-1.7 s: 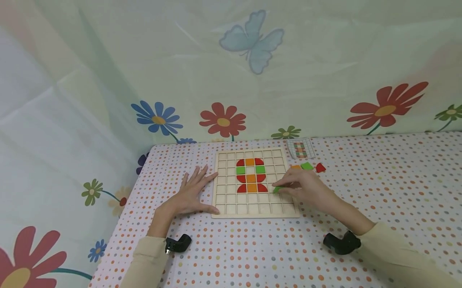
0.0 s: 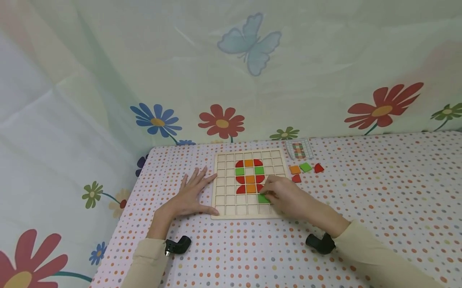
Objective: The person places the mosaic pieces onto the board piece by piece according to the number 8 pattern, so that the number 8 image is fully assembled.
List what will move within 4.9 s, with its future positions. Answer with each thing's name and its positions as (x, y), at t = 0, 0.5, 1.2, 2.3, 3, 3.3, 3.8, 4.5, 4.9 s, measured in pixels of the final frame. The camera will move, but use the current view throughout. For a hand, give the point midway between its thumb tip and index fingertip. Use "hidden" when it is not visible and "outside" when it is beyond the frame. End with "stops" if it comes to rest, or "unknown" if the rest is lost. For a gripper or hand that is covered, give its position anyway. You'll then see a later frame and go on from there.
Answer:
green square tile: (305, 167) (306, 167) (306, 167) (276, 178) (240, 198) stops
right hand: (273, 196) (311, 172) (314, 171) (282, 181) (246, 198) (246, 198) (248, 199) (250, 199) (254, 198)

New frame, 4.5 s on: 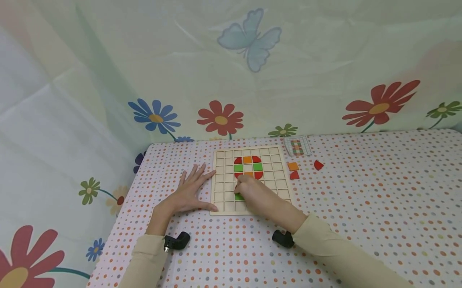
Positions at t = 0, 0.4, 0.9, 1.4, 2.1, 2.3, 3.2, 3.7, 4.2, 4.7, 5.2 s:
orange square tile: (293, 166) (293, 166) (293, 166) (292, 165) (295, 166) (288, 166) (251, 205) stops
right hand: (249, 195) (253, 195) (294, 169) (301, 166) (301, 167) (293, 169) (257, 206) (257, 205) (259, 205) (281, 186) (303, 179)

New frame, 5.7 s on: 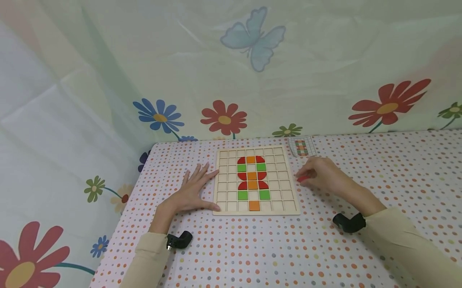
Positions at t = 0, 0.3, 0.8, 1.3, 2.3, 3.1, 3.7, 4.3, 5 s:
red quarter-circle tile: (302, 178) (301, 180) (281, 192) (264, 206) (265, 206) (265, 205) (265, 205) (265, 205) hidden
red quarter-circle tile: (323, 166) (323, 166) (323, 166) (323, 166) (323, 166) (323, 164) (322, 166) (264, 186) (240, 207)
right hand: (309, 182) (307, 183) (287, 197) (273, 205) (274, 206) (330, 163) (329, 168) (273, 189) (247, 207)

